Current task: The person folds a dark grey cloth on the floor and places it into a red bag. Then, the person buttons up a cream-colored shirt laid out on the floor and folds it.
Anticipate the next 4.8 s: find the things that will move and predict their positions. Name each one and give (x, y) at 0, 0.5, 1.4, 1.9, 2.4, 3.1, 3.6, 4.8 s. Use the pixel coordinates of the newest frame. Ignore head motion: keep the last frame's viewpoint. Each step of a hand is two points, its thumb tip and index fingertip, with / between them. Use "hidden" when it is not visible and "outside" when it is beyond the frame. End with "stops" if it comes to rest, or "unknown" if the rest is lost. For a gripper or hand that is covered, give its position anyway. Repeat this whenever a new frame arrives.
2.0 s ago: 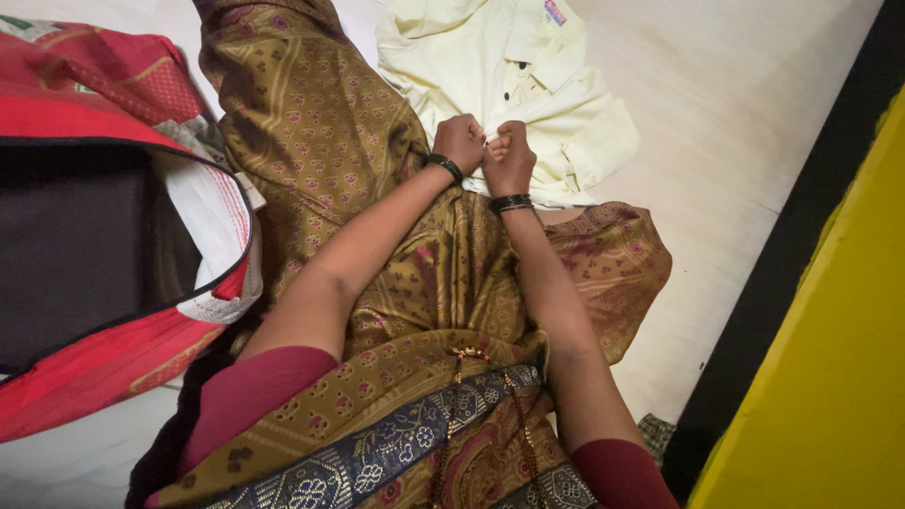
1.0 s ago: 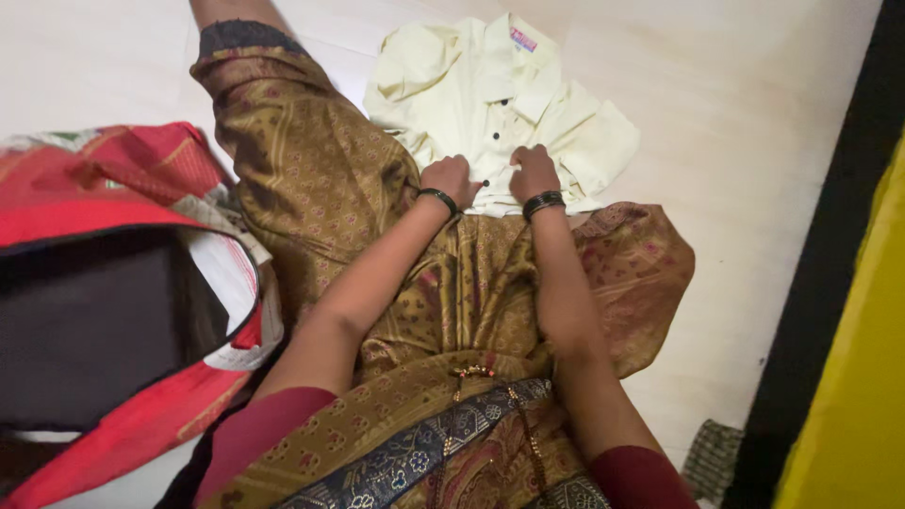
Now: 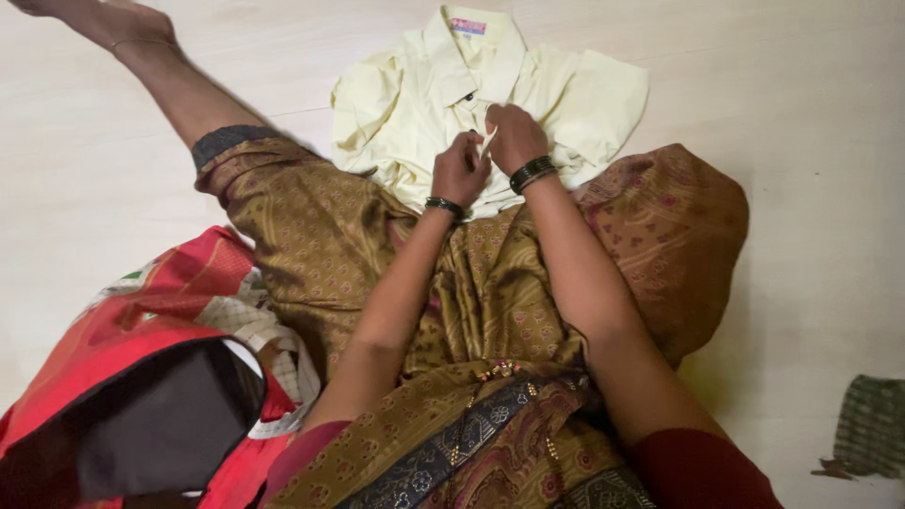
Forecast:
left hand: (484, 157)/(476, 141) (481, 170)/(470, 124) (474, 134)/(467, 121) (477, 136)/(469, 135) (466, 129)/(466, 133) (456, 129)/(460, 130) (460, 122)/(460, 131) (412, 94)/(366, 39)
right hand: (496, 133)/(493, 126) (469, 142)/(485, 113) (484, 118)/(500, 82) (487, 120)/(499, 81) (478, 126)/(479, 84) (483, 122)/(479, 91) (474, 123)/(475, 99) (517, 80)/(539, 36)

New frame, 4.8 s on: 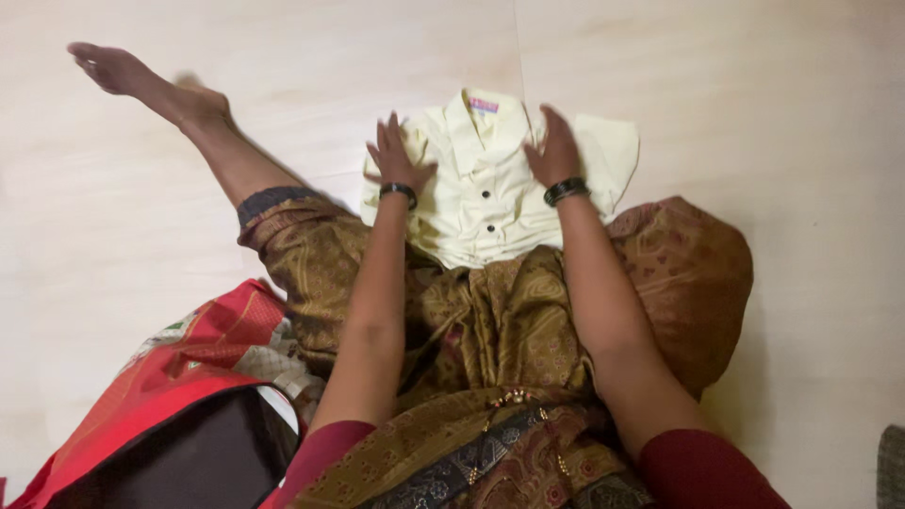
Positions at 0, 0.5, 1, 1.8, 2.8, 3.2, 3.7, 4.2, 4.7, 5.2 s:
cream-colored button-up shirt: (488, 184) (488, 199) (457, 83) (498, 169) (423, 191) (406, 219) (468, 165) (468, 92) (454, 108) (461, 100)
left hand: (433, 160)/(393, 117) (439, 168)/(411, 158) (364, 49)/(339, 43) (444, 212)/(444, 191) (210, 199)/(209, 201) (84, 271)/(109, 266) (264, 144)/(263, 111) (317, 210)/(319, 193) (362, 194)/(351, 177) (415, 197)/(382, 164)
right hand: (526, 144)/(543, 106) (514, 182)/(524, 157) (547, 59)/(557, 37) (540, 231)/(545, 173) (660, 121)/(661, 106) (777, 160)/(767, 144) (673, 60)/(673, 42) (707, 116)/(695, 106) (604, 154)/(608, 132) (615, 143)/(642, 111)

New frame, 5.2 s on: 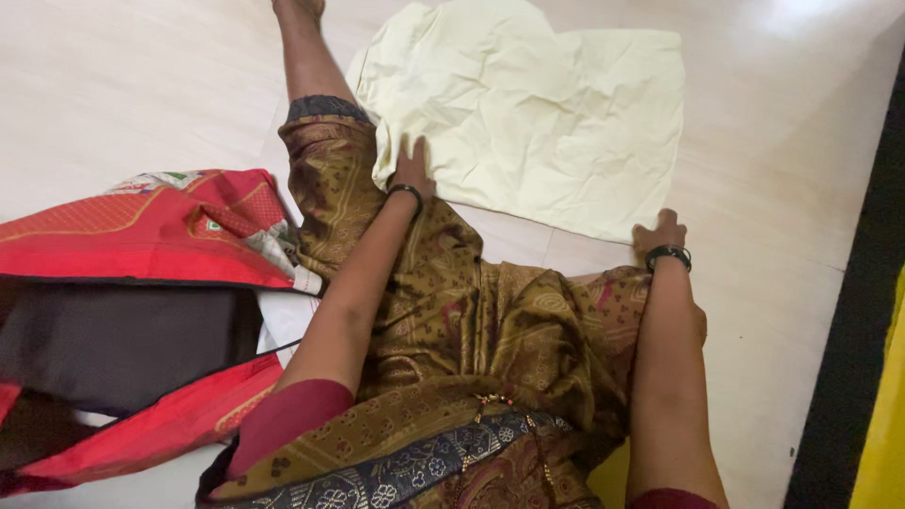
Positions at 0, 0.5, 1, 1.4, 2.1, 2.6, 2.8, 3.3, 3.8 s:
cream-colored button-up shirt: (523, 120) (532, 119) (551, 108) (533, 108) (524, 105) (540, 98) (542, 95) (542, 83) (549, 81)
left hand: (434, 185)/(418, 138) (451, 179)/(440, 141) (443, 176)/(442, 168) (430, 168)/(424, 157) (407, 182)/(407, 178) (427, 143)/(421, 142) (500, 115)/(489, 97) (473, 149)/(473, 95) (427, 109)/(410, 56)
right hand: (633, 226)/(664, 210) (651, 232)/(675, 205) (631, 192)/(666, 165) (574, 195)/(594, 162) (455, 194)/(466, 153) (452, 224)/(431, 214) (455, 227)/(436, 217) (464, 151)/(482, 115) (666, 163)/(706, 134)

